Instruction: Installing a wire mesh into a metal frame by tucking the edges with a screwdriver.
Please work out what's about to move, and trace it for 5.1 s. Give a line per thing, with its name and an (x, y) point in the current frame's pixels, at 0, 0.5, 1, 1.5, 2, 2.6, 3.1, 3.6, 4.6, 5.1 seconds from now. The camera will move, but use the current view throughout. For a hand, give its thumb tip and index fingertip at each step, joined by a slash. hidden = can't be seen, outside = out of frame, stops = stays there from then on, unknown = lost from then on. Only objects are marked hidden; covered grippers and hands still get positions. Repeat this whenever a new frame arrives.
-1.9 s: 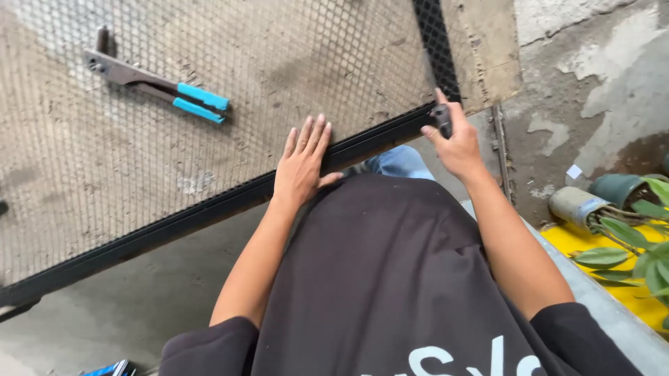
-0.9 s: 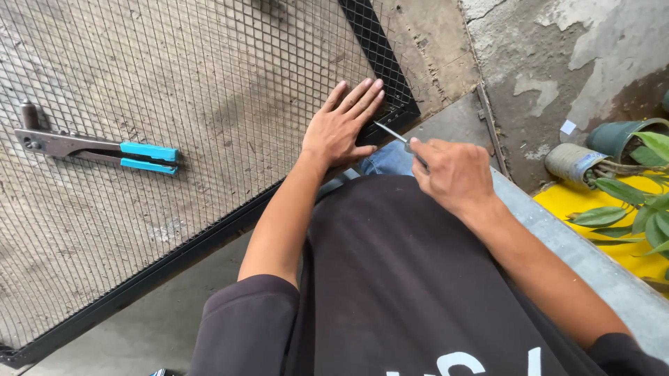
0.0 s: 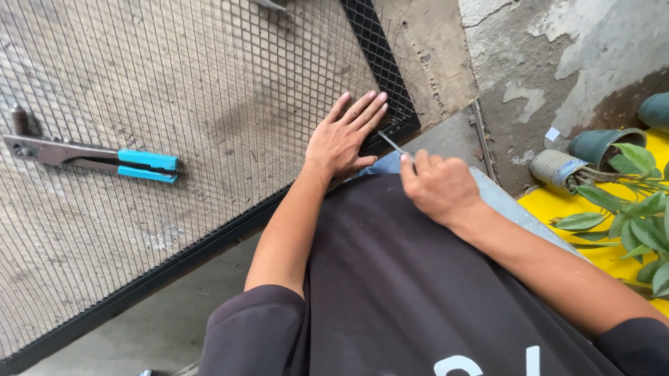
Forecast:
screwdriver with a dark handle: (406, 157) (406, 153) (402, 161) (399, 160) (404, 155) (396, 160) (397, 150) (432, 152) (468, 126) (395, 134)
right hand: (413, 173)/(405, 158) (418, 161)/(411, 156) (415, 169)/(404, 162) (407, 173)/(401, 164) (421, 165)/(418, 167) (408, 171)/(404, 169) (410, 158)/(406, 158) (440, 166)/(437, 156) (472, 137)/(476, 117) (410, 158)/(397, 119)

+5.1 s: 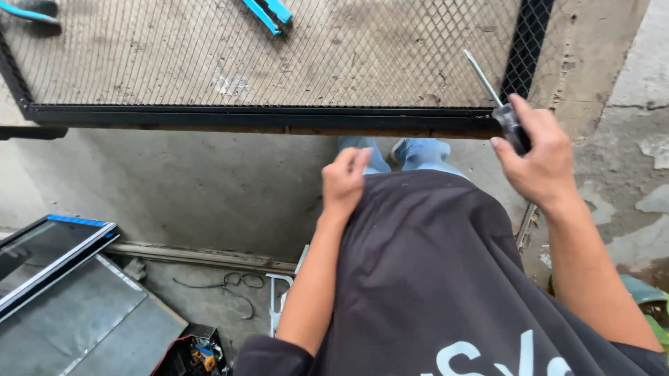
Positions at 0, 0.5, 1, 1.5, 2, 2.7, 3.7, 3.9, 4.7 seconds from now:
screwdriver with a dark handle: (502, 110) (409, 145) (359, 127) (365, 109) (338, 149) (252, 124) (249, 120) (257, 111) (240, 122)
left hand: (366, 152)/(368, 163) (339, 140)/(370, 67) (345, 133)/(371, 77) (347, 132)/(368, 78) (259, 131)/(264, 80) (233, 124)/(245, 81) stops
right hand: (498, 141)/(514, 95) (408, 158)/(416, 148) (357, 131)/(362, 140) (365, 113)/(378, 116) (339, 157)/(345, 144) (249, 129)/(256, 135) (247, 127)/(252, 132) (254, 121)/(263, 126) (238, 136)/(241, 136)

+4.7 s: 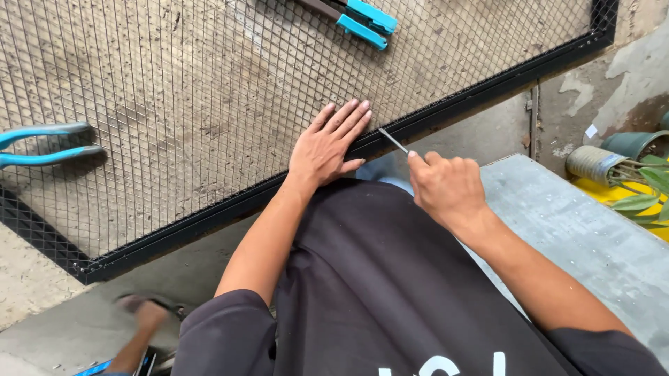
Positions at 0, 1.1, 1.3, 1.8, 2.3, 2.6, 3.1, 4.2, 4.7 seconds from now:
screwdriver with a dark handle: (410, 155) (414, 146) (415, 146) (412, 142) (405, 156) (394, 145) (397, 159) (440, 145) (432, 145)
left hand: (363, 163)/(370, 113) (363, 163)/(370, 113) (363, 163)/(370, 113) (364, 164)/(371, 115) (364, 165)/(371, 114) (363, 164)/(370, 114) (364, 165)/(370, 115) (386, 155)/(390, 100) (391, 150)/(396, 100)
right hand: (417, 169)/(417, 168) (426, 158)/(423, 151) (423, 159)/(421, 152) (427, 147)/(428, 153) (412, 166)/(414, 168) (405, 150)/(407, 158) (409, 166)/(407, 164) (447, 157)/(446, 143) (439, 158)/(435, 147)

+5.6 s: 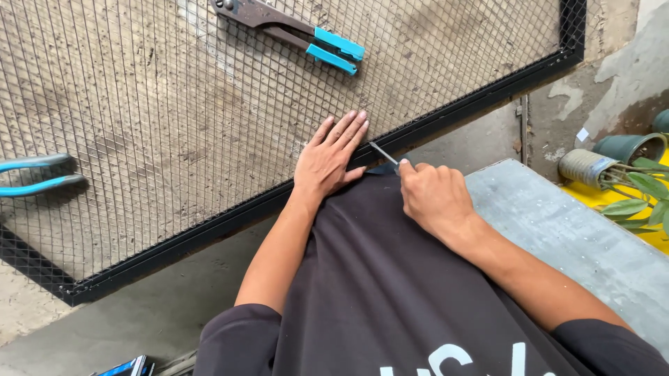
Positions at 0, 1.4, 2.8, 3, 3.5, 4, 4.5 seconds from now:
screwdriver with a dark handle: (398, 165) (415, 158) (430, 151) (426, 154) (406, 148) (433, 150) (409, 144)
left hand: (365, 170)/(368, 122) (373, 172)/(379, 119) (382, 162)/(386, 114) (387, 161)/(393, 116) (387, 160)/(393, 118) (392, 156)/(399, 115) (394, 156)/(400, 116)
right hand: (408, 178)/(406, 170) (422, 170)/(425, 162) (439, 157)/(438, 152) (437, 165)/(435, 155) (412, 159)/(413, 159) (442, 158)/(442, 149) (405, 152)/(408, 156)

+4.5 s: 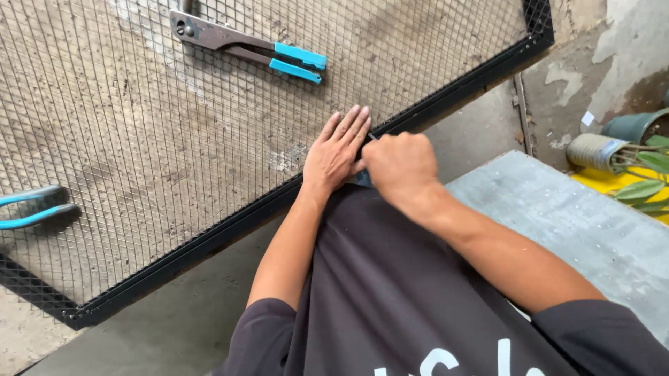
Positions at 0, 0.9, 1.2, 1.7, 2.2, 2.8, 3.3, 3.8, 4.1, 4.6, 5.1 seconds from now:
screwdriver with a dark handle: (378, 144) (419, 143) (414, 141) (432, 126) (430, 131) (436, 129) (439, 121) (441, 134) (438, 131) (454, 119) (443, 123)
left hand: (371, 158)/(371, 118) (373, 156)/(381, 116) (374, 156)/(382, 115) (374, 157)/(381, 115) (391, 146)/(396, 102) (392, 144)/(397, 100) (395, 146)/(400, 100) (397, 145)/(404, 100) (399, 143)/(404, 99) (399, 144)/(403, 96) (404, 140)/(409, 95)
right hand: (375, 152)/(379, 156) (424, 145)/(426, 147) (421, 144)/(422, 147) (440, 138)/(444, 134) (439, 137)/(438, 132) (446, 135)/(446, 131) (451, 130)/(448, 122) (452, 146)/(448, 134) (445, 145)/(442, 135) (469, 127)/(464, 120) (452, 136)/(450, 130)

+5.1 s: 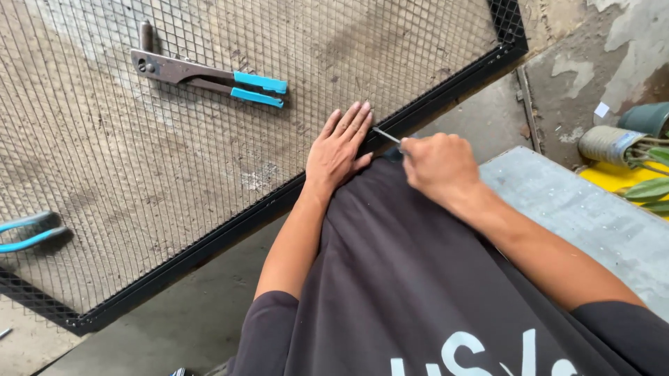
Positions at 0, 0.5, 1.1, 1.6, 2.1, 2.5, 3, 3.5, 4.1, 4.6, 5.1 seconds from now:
screwdriver with a dark handle: (401, 144) (415, 139) (419, 137) (422, 135) (427, 125) (429, 131) (442, 118) (440, 122) (424, 111) (449, 118) (450, 122)
left hand: (372, 156)/(372, 113) (377, 153)/(379, 113) (375, 153)/(379, 114) (384, 147)/(385, 108) (383, 148)/(384, 105) (384, 147)/(388, 107) (384, 147)/(387, 104) (396, 140)/(399, 100) stops
right hand: (409, 157)/(410, 150) (426, 150)/(426, 138) (392, 148)/(389, 146) (433, 146)/(431, 141) (439, 136)/(438, 128) (439, 143)/(438, 137) (456, 127)/(454, 120) (451, 132)/(450, 128) (434, 116)/(433, 118) (461, 129)/(461, 127) (458, 131)/(457, 129)

